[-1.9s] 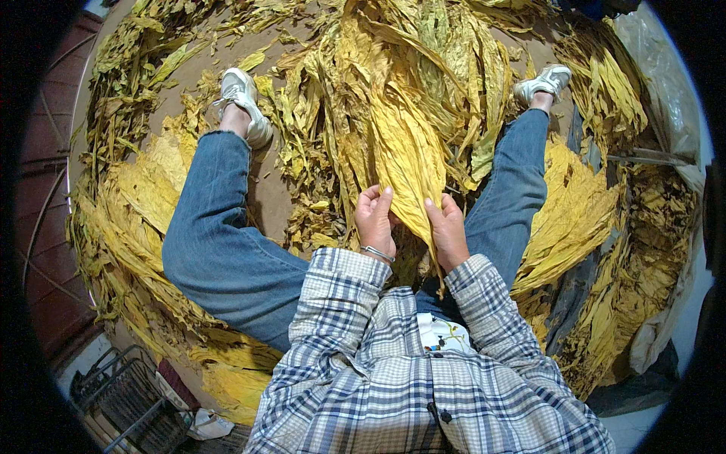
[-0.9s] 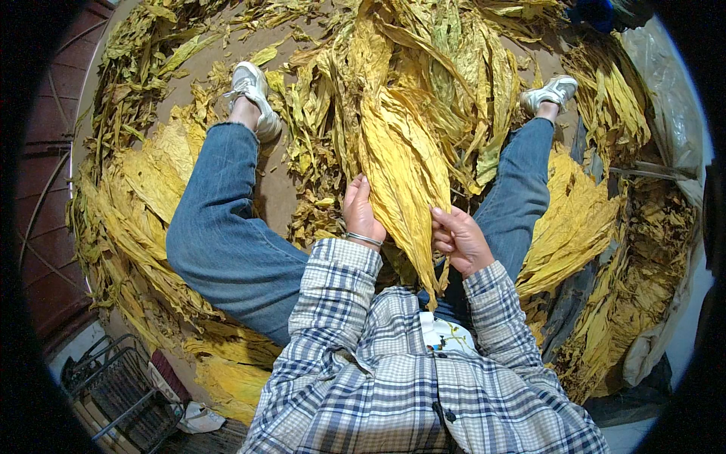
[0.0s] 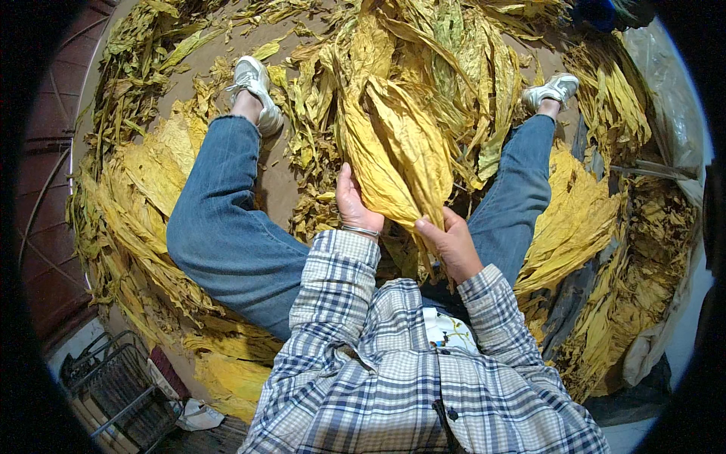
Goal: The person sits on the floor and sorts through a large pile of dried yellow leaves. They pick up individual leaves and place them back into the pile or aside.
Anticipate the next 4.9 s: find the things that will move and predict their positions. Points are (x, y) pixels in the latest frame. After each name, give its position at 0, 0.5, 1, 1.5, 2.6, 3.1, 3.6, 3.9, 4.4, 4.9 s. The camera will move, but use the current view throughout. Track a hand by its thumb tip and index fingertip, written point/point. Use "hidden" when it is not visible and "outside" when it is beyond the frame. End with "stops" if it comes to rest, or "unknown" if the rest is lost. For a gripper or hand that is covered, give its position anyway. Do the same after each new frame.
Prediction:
long yellow tobacco leaf: (374, 170) (392, 172) (394, 179) (397, 173) (392, 188) (397, 175) (400, 179) (399, 180) (403, 166) (411, 168)
wrinkled golden tobacco leaf: (417, 153) (541, 98) (444, 157) (433, 157) (588, 242) (592, 204) (465, 136) (476, 158) (448, 167) (437, 184)
left hand: (345, 163)/(366, 153) (382, 173)/(385, 172) (392, 170)/(398, 167) (400, 177)/(403, 174) (386, 181)/(385, 178) (401, 186)/(399, 181) (388, 176)/(403, 173) (389, 177)/(403, 173) (420, 189)/(424, 183) (421, 198)/(432, 196)
right hand: (418, 223)/(417, 211) (532, 168)/(521, 160) (423, 224)/(421, 227) (433, 210)/(432, 202) (560, 267)/(560, 274) (563, 238)/(558, 234) (475, 204)/(469, 195) (477, 221)/(473, 216) (443, 235)/(439, 232) (437, 230)/(426, 239)

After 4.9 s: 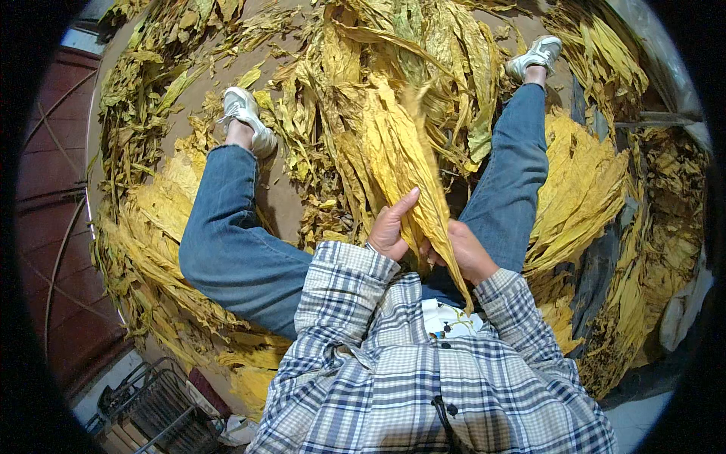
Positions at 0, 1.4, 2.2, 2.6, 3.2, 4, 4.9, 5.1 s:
long yellow tobacco leaf: (399, 165) (329, 133) (336, 174) (336, 168) (380, 157) (193, 230) hidden hidden
wrinkled golden tobacco leaf: (429, 176) (381, 185) (371, 133) (353, 158) hidden hidden hidden hidden
small bunch of yellow tobacco leaves: hidden hidden hidden hidden hidden hidden (358, 176) (342, 185)
left hand: (413, 193)/(426, 188) (365, 189)/(357, 171) (341, 188)/(359, 183) (358, 191)/(364, 185) (360, 215)/(364, 222) (211, 264)/(219, 264) (379, 197)/(376, 197) (367, 199)/(369, 197)
right hand: (436, 222)/(427, 232) (501, 196)/(499, 190) (396, 179)/(388, 180) (371, 204)/(380, 194) (404, 77)/(399, 77) (397, 173)/(394, 174) (388, 211)/(387, 199) (387, 203)/(393, 191)

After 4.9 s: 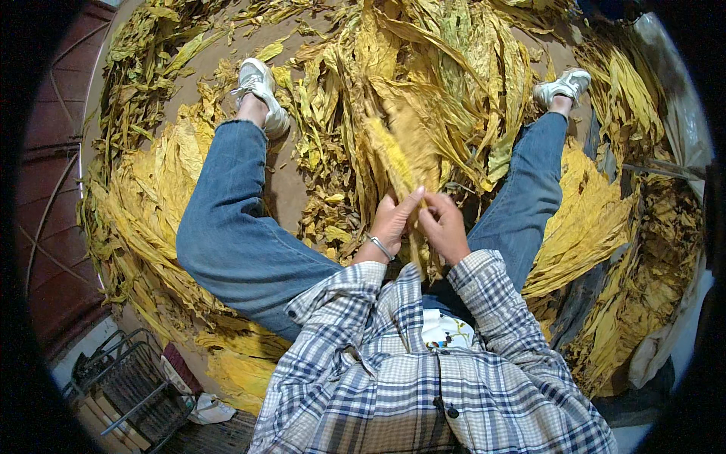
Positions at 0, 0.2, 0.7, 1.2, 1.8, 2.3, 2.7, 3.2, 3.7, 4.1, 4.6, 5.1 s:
small bunch of yellow tobacco leaves: (395, 161) (374, 168) (380, 167) (391, 163) (397, 160) (403, 163) (404, 165) (384, 168) (382, 172) (356, 110) (369, 151) (371, 154)
broad yellow tobacco leaf: hidden (400, 163) (414, 159) (423, 161) (445, 173) (460, 177) (465, 186) (417, 170) (433, 140) (435, 98) (417, 148) (414, 148)
left hand: (417, 191)/(409, 190) (402, 190)/(402, 188) (401, 202)/(407, 203) (402, 199)/(411, 197) (411, 198)/(413, 196) (422, 202)/(417, 195) (419, 204)/(412, 195) (399, 186)/(412, 185) (412, 192)/(418, 180) (421, 170)/(413, 151) (396, 181)/(386, 180) (409, 183)/(402, 180)
right hand: (422, 209)/(422, 195) (424, 199)/(431, 188) (430, 157)/(438, 141) (426, 165)/(433, 151) (479, 142)/(476, 147) (480, 153)/(476, 139) (512, 142)/(510, 126) (441, 179)/(442, 183) (437, 184)/(438, 180) (442, 157)/(439, 149) (446, 179)/(450, 179) (429, 186)/(435, 184)

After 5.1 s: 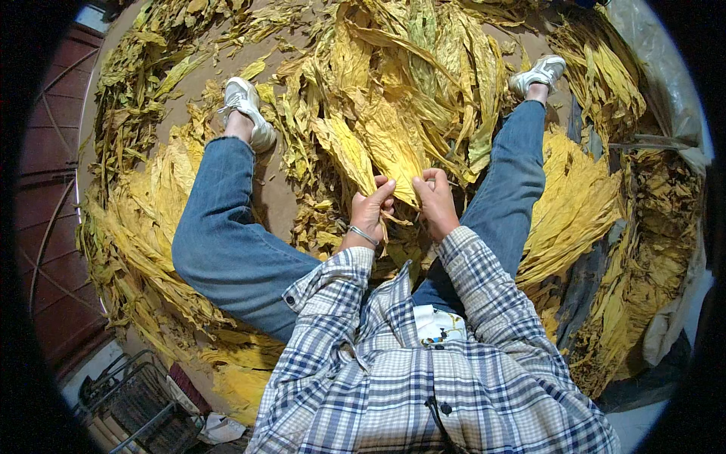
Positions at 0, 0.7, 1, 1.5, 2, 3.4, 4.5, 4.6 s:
small bunch of yellow tobacco leaves: (352, 157) (351, 153) (354, 150) (357, 156) (369, 156) (379, 166) (389, 154) (388, 154)
broad yellow tobacco leaf: (394, 148) (387, 143) (406, 149) (403, 142) (431, 112) (417, 132) (427, 146) (427, 146)
left hand: (391, 181)/(384, 179) (399, 182)/(395, 188) (395, 175)/(395, 184) (394, 180)/(398, 185) (372, 172)/(403, 177) (405, 186)/(397, 189) (409, 192)/(403, 192) (410, 192)/(403, 193)
right hand: (412, 183)/(418, 180) (407, 190)/(406, 180) (432, 180)/(420, 182) (412, 194)/(413, 181) (415, 174)/(413, 171) (423, 184)/(421, 181) (437, 194)/(442, 172) (437, 193)/(442, 172)

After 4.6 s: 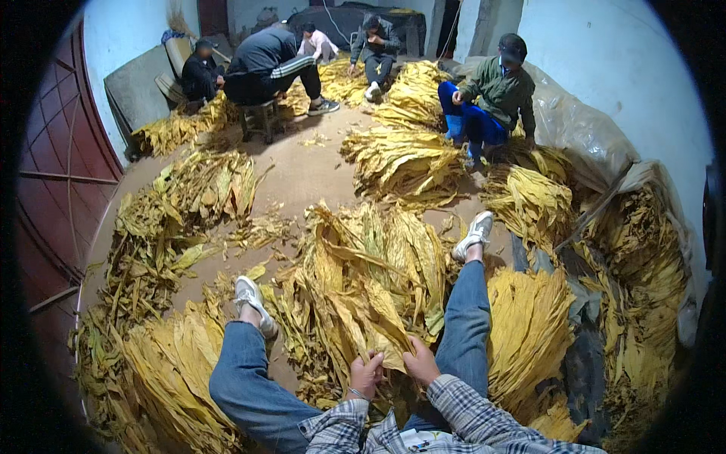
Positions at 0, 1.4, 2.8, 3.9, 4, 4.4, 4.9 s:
small bunch of yellow tobacco leaves: (363, 331) (352, 343) (370, 341) (329, 354) (334, 351) (335, 351) (345, 347)
broad yellow tobacco leaf: (390, 322) (476, 277) hidden hidden hidden hidden hidden
narrow yellow tobacco leaf: hidden hidden (381, 315) (381, 315) (381, 315) (387, 316) (359, 339)
left hand: (382, 354)/(378, 355) (361, 347)/(358, 341) (366, 348)/(373, 354) (341, 359)/(349, 359) (346, 358)/(353, 357) (348, 358)/(352, 356) (369, 356)/(370, 356)
right hand: (404, 351)/(405, 338) (480, 297)/(475, 305) (379, 357)/(369, 366) (405, 335)/(407, 338) (401, 334)/(406, 338) (406, 337)/(404, 339) (379, 359)/(374, 363)

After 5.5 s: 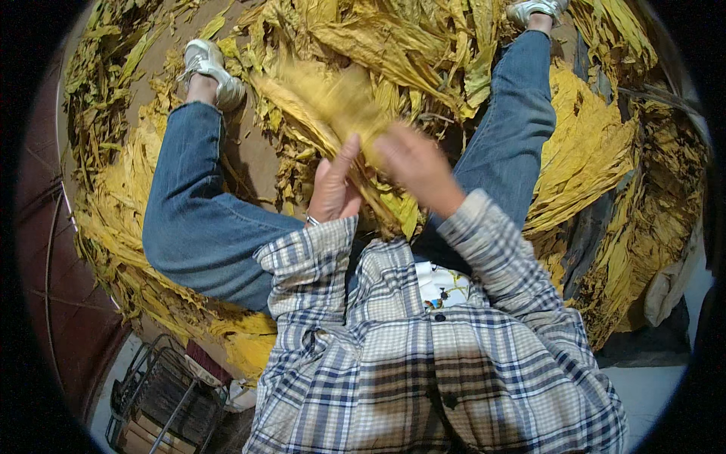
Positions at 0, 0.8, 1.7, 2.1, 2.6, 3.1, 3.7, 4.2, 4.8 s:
small bunch of yellow tobacco leaves: (315, 123) (305, 131) (327, 127) (333, 114) (287, 118) (321, 111) (332, 115) (300, 111) (305, 121)
greenish-yellow tobacco leaf: hidden hidden (382, 37) (382, 37) (382, 37) (382, 37) (382, 37) (392, 45) (493, 49)
left hand: (345, 136)/(359, 131) (338, 138)/(342, 140) (352, 142)/(361, 137) (365, 142)/(369, 139) (305, 139)/(317, 144) (347, 141)/(355, 142) (370, 150)/(365, 145) (327, 136)/(331, 147) (333, 132)/(345, 129)
right hand: (390, 139)/(390, 138) (435, 111)/(428, 97) (397, 120)/(393, 116) (400, 122)/(409, 112) (504, 105)/(496, 110) (367, 96)/(369, 111) (449, 45)/(438, 42) (427, 48)/(435, 42) (498, 39)/(485, 28)

